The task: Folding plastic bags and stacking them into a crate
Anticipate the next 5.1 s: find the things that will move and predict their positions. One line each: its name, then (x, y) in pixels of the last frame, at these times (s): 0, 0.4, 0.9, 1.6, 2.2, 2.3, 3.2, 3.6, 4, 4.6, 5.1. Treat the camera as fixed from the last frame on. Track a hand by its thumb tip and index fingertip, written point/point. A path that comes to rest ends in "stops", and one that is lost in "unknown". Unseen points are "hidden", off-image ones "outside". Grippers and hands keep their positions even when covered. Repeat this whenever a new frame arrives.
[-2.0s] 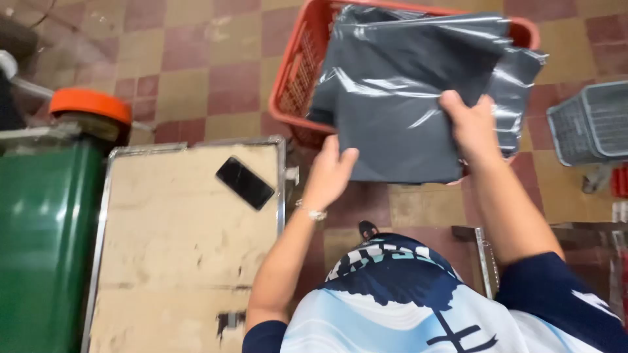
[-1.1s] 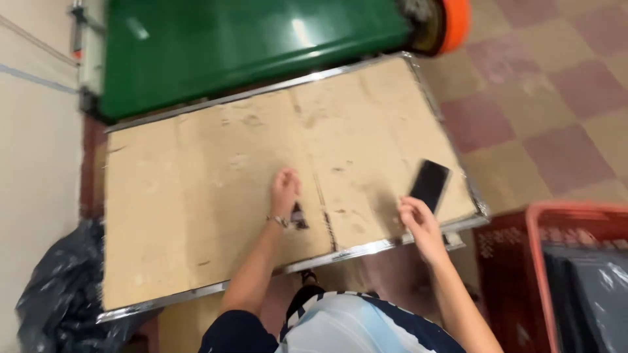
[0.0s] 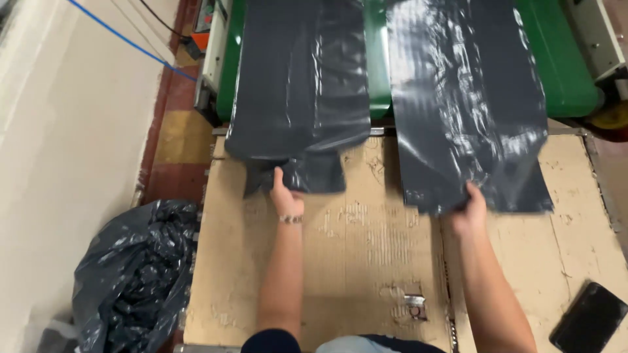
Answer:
dark gray plastic bag bundle: (299, 93) (294, 193) (312, 284) (303, 209) (303, 218) (306, 218) (324, 243) (318, 258) (310, 263) (314, 259) (325, 262)
dark gray plastic bag bundle: (469, 103) (483, 194) (465, 236) stops
left hand: (279, 164)/(285, 167) (277, 317)/(255, 296) (196, 322)/(197, 329) (254, 281)/(243, 283) (265, 282)/(250, 270) (308, 267)/(294, 244) (236, 200)/(276, 199) (244, 229)/(237, 218) (318, 263)/(308, 236) (270, 340)/(261, 338) (273, 259)/(270, 258)
right hand: (465, 178)/(460, 178) (381, 307)/(401, 267) (384, 334)/(383, 322) (378, 255)/(393, 242) (381, 264)/(401, 247) (377, 233)/(391, 215) (359, 211)/(367, 204) (381, 282)/(370, 276) (295, 277)/(301, 241) (290, 341)/(280, 311) (357, 293)/(350, 291)

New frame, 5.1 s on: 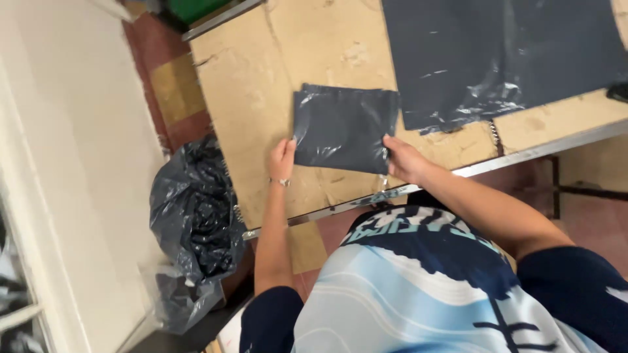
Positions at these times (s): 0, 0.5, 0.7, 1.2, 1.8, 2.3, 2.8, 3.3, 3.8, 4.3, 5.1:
dark gray plastic bag bundle: (344, 128) (312, 151) (302, 148) stops
dark gray plastic bag bundle: (500, 57) (480, 43) (479, 19) outside (579, 85) outside outside outside (490, 13) (476, 45) (509, 58)
left hand: (293, 141)/(292, 143) (351, 125)/(338, 112) (456, 126)/(440, 92) (489, 126)/(464, 92) (480, 231)/(483, 228) outside (365, 9)/(344, 2) (477, 14)/outside (349, 7)/(404, 3) (370, 53)/(355, 49) (473, 31)/(472, 70)
right hand: (381, 136)/(374, 138) (553, 55)/(585, 41) (553, 52)/(614, 33) (574, 21)/(572, 18) outside outside outside outside outside (578, 74)/(556, 58) (502, 122)/(509, 141)

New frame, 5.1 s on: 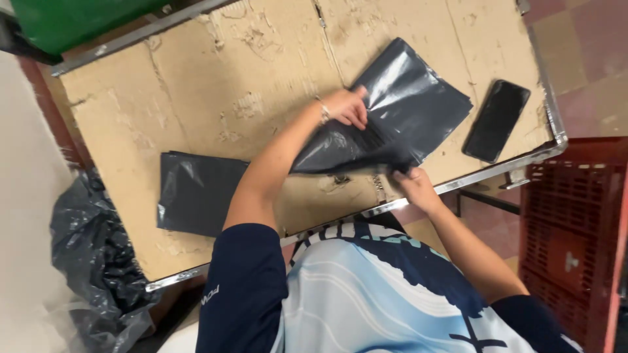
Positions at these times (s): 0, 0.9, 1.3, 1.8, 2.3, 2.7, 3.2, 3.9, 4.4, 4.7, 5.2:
dark gray plastic bag bundle: (392, 118) (370, 161) (196, 200) (190, 211) (204, 204) (370, 288) outside outside outside hidden hidden
left hand: (364, 86)/(367, 119) (308, 195)/(299, 182) (167, 187)/(157, 194) (162, 186)/(154, 189) (180, 172)/(171, 171) (348, 248)/(354, 248) outside outside (455, 275)/(465, 254) (326, 250)/(325, 232) (239, 257)/(240, 248)
right hand: (393, 170)/(399, 187) (375, 155)/(380, 151) (246, 205)/(251, 207) (242, 213)/(244, 189) (219, 256)/(206, 224) (387, 289)/(372, 235) outside outside outside (425, 207)/(429, 197) (337, 155)/(353, 134)

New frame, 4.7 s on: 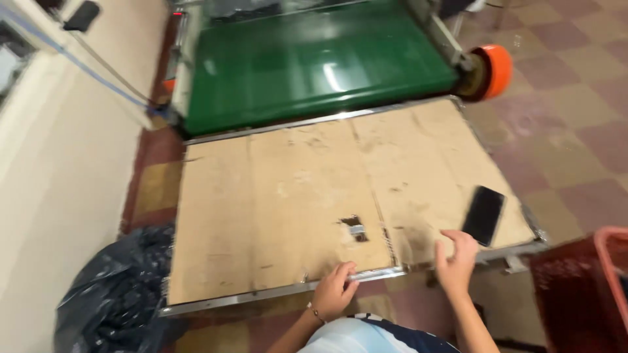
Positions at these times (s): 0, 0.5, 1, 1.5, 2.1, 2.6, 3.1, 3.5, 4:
dark gray plastic bag bundle: hidden hidden hidden hidden hidden hidden outside outside (231, 87)
dark gray plastic bag bundle: hidden hidden hidden hidden hidden hidden (329, 37) (329, 37) (371, 116)
left hand: (356, 282)/(355, 267) (275, 282)/(278, 277) (262, 228)/(262, 227) (264, 230)/(264, 229) (265, 227)/(265, 228) (276, 179)/(277, 178) (271, 140)/(270, 142) (244, 125)/(256, 132) (244, 187)/(246, 193)
right hand: (440, 241)/(442, 233) (370, 218)/(383, 205) (369, 218)/(383, 206) (371, 219)/(384, 206) (372, 217)/(385, 205) (380, 169)/(380, 167) (373, 133)/(373, 132) (371, 106)/(365, 115) (365, 183)/(349, 208)

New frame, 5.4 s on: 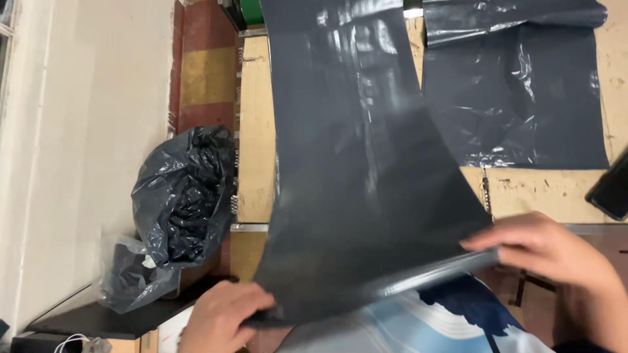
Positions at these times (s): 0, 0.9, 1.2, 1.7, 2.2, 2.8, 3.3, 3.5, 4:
dark gray plastic bag bundle: (358, 176) (344, 74) (341, 68) (347, 71) (357, 130) (349, 139) (359, 171) (376, 156) (364, 165)
left hand: (256, 319)/(272, 302) (277, 101)/(270, 108) (300, 92)/(274, 79) (300, 92)/(318, 89) (287, 129)/(278, 124) (334, 185)/(316, 149) (350, 205)/(348, 202) (307, 140)/(332, 160) (310, 164)/(305, 156)
right hand: (493, 256)/(467, 246) (392, 41)/(397, 41) (390, 36)/(402, 30) (384, 42)/(386, 34) (440, 145)/(423, 143) (384, 122)/(391, 94) (359, 230)/(347, 217) (392, 181)/(384, 184) (444, 175)/(445, 165)

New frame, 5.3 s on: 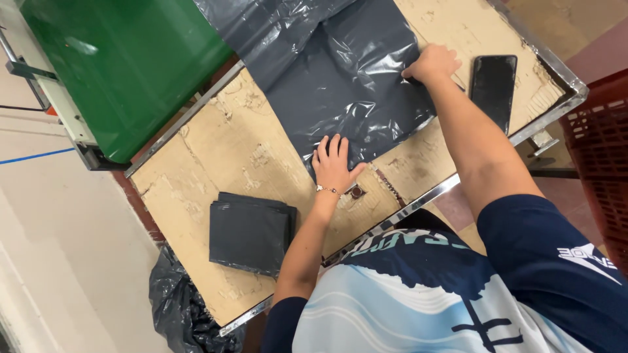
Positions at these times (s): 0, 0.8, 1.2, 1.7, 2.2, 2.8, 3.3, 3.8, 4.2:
dark gray plastic bag bundle: (329, 74) (385, 150) (350, 112) (337, 93) (340, 88) (367, 126) (370, 124) (366, 124) (385, 133)
left hand: (367, 163)/(345, 140) (318, 310)/(333, 298) (181, 133)/(202, 112) (268, 129)/(267, 137) (356, 117)/(339, 94) (244, 134)/(265, 124) (290, 137)/(269, 130) (345, 189)/(316, 160) (381, 193)/(379, 189)
right hand: (401, 76)/(425, 60) (540, 146)/(525, 124) (449, 38)/(456, 42) (357, 19)/(372, 17) (352, 6)/outside (407, 96)/(403, 81) (427, 83)/(417, 85) (357, 96)/(362, 63) (372, 200)/(371, 190)

